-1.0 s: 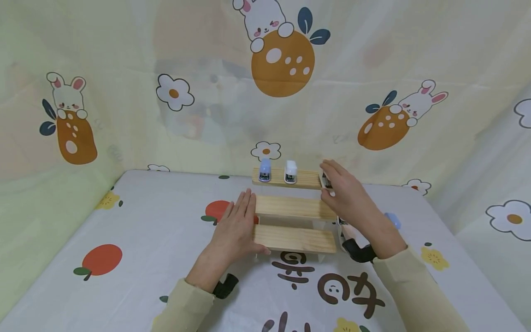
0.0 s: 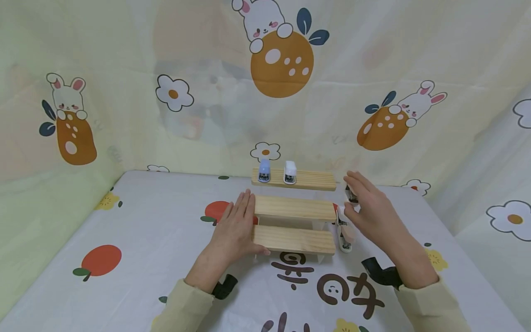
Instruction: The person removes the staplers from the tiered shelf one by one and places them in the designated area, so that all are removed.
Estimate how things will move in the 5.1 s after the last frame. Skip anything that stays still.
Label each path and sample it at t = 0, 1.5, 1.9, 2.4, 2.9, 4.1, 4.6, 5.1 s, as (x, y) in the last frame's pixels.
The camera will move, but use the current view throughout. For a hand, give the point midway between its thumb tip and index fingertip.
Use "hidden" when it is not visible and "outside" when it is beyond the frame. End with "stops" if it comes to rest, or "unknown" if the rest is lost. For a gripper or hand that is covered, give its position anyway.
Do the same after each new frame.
pink mini stapler: (351, 194) (372, 231) (372, 234) (370, 236) (368, 241) (368, 240) (370, 246) (370, 246)
right hand: (352, 191) (368, 224) (370, 229) (370, 235) (367, 239) (368, 231) (359, 206) (341, 184)

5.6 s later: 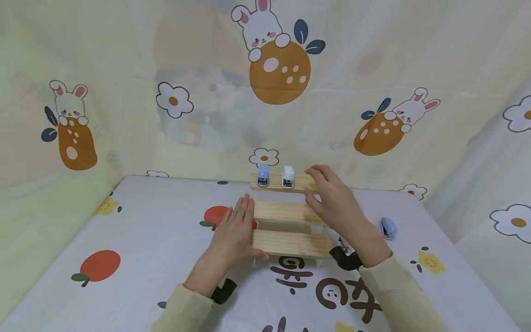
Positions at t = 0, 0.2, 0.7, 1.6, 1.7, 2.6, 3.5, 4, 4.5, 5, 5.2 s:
white mini stapler: (288, 177) (288, 177) (287, 178) (292, 182) (292, 182) (299, 185) (317, 187) (330, 193) (349, 204) (363, 213) (368, 219)
right hand: (313, 182) (306, 179) (292, 176) (295, 181) (295, 180) (301, 181) (318, 184) (333, 190) (351, 200) (363, 210) (368, 214)

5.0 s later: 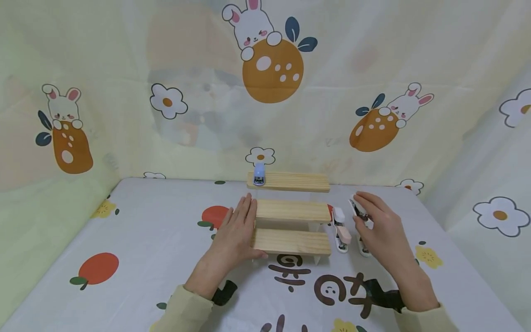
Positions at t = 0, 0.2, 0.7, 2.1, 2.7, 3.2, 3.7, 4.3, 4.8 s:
white mini stapler: (359, 209) (364, 215) (373, 223) (391, 242) (389, 245) (391, 245) (391, 244) (387, 248) (387, 248)
right hand: (359, 206) (364, 210) (371, 217) (389, 239) (393, 237) (395, 237) (395, 234) (380, 214) (360, 199)

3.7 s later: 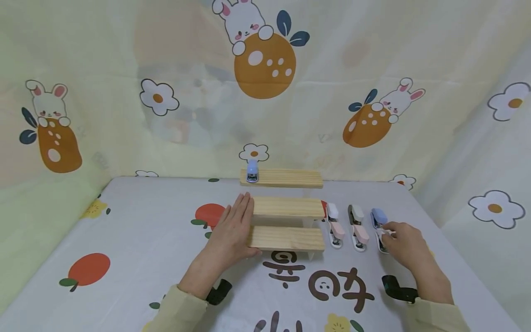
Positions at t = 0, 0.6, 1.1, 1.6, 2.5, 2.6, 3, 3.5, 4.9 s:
right hand: (388, 229) (373, 210) (353, 195) (329, 186) (283, 175) (279, 174) (264, 170) (258, 172) (263, 173)

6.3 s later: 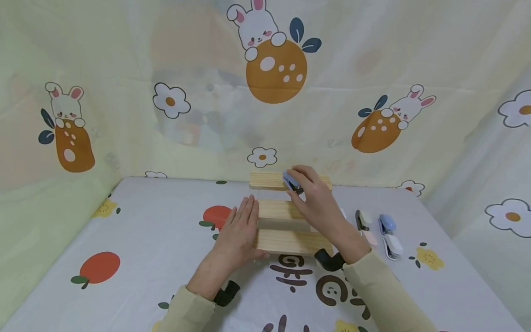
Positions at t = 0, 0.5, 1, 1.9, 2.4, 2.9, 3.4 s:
blue mini stapler: (293, 183) (306, 189) (316, 197) (339, 222) (353, 229) (358, 236) (355, 246)
right hand: (295, 182) (308, 187) (319, 196) (340, 219) (350, 225) (357, 231) (355, 243)

